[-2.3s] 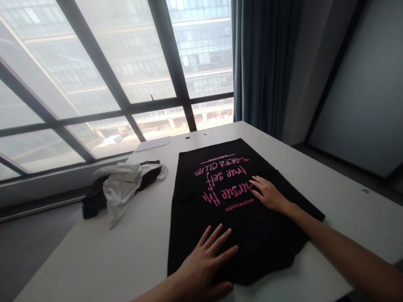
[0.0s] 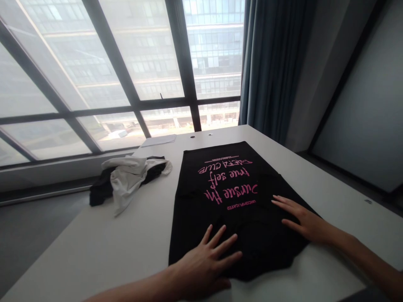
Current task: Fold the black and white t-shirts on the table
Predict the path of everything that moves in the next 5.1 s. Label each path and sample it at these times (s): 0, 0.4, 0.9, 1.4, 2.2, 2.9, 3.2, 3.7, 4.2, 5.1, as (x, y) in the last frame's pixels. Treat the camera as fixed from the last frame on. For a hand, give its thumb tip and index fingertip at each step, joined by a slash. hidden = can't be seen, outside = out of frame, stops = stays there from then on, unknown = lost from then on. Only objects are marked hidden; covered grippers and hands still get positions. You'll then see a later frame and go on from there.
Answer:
black t-shirt with pink lettering: (232, 198) (232, 198) (233, 198) (232, 191) (229, 189) (228, 179) (226, 176) (225, 173) (224, 172) (225, 169)
left hand: (226, 288)/(244, 255) (224, 296)/(242, 259) (217, 273)/(223, 273) (215, 231)/(219, 233) (198, 219)/(197, 215) (178, 188)/(176, 192) (186, 185)/(183, 186) (187, 176)/(183, 177) (187, 172)/(183, 174) (205, 170)/(205, 163)
right hand: (282, 222)/(272, 202) (302, 249)/(286, 227) (306, 246)/(293, 235) (309, 232)/(298, 229) (283, 193)/(282, 192) (282, 160)/(281, 160) (265, 164)/(264, 164) (262, 159)/(262, 158) (259, 158)/(261, 157) (243, 158)/(242, 154)

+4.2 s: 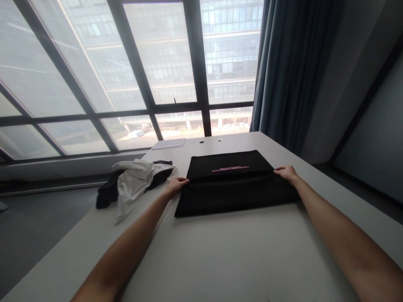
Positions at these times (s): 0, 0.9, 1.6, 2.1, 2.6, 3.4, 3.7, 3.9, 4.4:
left hand: (193, 181)/(189, 182) (212, 181)/(212, 172) (235, 188)/(234, 180) (239, 195)/(241, 185) (239, 196)/(239, 186) (214, 200)/(217, 190) (206, 205)/(212, 195) (207, 206)/(212, 196) (190, 191)/(191, 183)
right hand: (273, 170)/(276, 170) (254, 170)/(253, 165) (260, 178)/(262, 171) (239, 194)/(234, 183) (265, 179)/(268, 174) (265, 180)/(268, 175) (265, 180)/(268, 175) (266, 180)/(268, 175) (265, 178)/(265, 173)

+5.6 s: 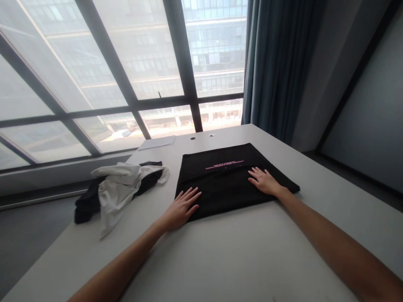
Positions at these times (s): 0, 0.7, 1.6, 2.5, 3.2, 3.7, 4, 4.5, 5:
right hand: (250, 179)/(249, 172) (253, 173)/(248, 163) (248, 181)/(245, 175) (243, 187)/(238, 179) (243, 187)/(239, 180) (251, 181)/(246, 175) (271, 190)/(264, 181) (295, 191)/(282, 186) (306, 196)/(296, 192)

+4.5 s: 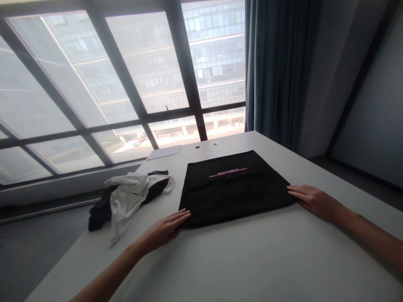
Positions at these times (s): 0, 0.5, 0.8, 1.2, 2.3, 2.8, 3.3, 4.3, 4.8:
black t-shirt with pink lettering: (233, 188) (234, 194) (241, 214) (238, 197) (230, 196) (233, 193) stops
left hand: (177, 227)/(191, 215) (174, 233)/(184, 226) (161, 248)/(164, 249) unknown
right hand: (300, 199)/(287, 193) (312, 204)/(302, 200) (343, 190)/(335, 189) (281, 157)/(282, 157) (263, 164)/(266, 160) (228, 189)/(227, 180) (261, 171)/(262, 165) (224, 198)/(222, 187) (258, 174)/(260, 168)

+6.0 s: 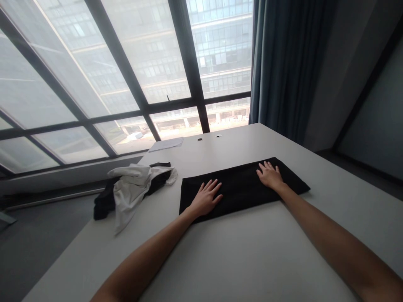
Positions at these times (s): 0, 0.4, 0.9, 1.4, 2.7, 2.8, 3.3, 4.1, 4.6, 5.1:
right hand: (257, 170)/(259, 164) (261, 169)/(263, 164) (259, 169)/(260, 163) (245, 176)/(245, 170) (264, 167)/(266, 162) (264, 166)/(266, 161) (243, 179)/(240, 172) (264, 165)/(266, 160) (249, 175)/(248, 169) (248, 175)/(248, 169)

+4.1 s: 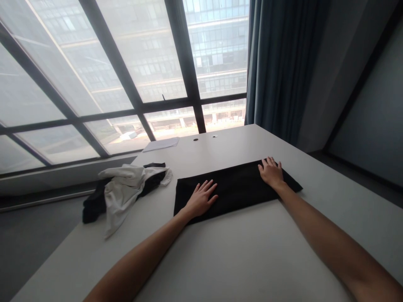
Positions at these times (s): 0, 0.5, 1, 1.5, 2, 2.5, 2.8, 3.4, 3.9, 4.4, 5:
right hand: (259, 165)/(261, 160) (244, 175)/(243, 169) stops

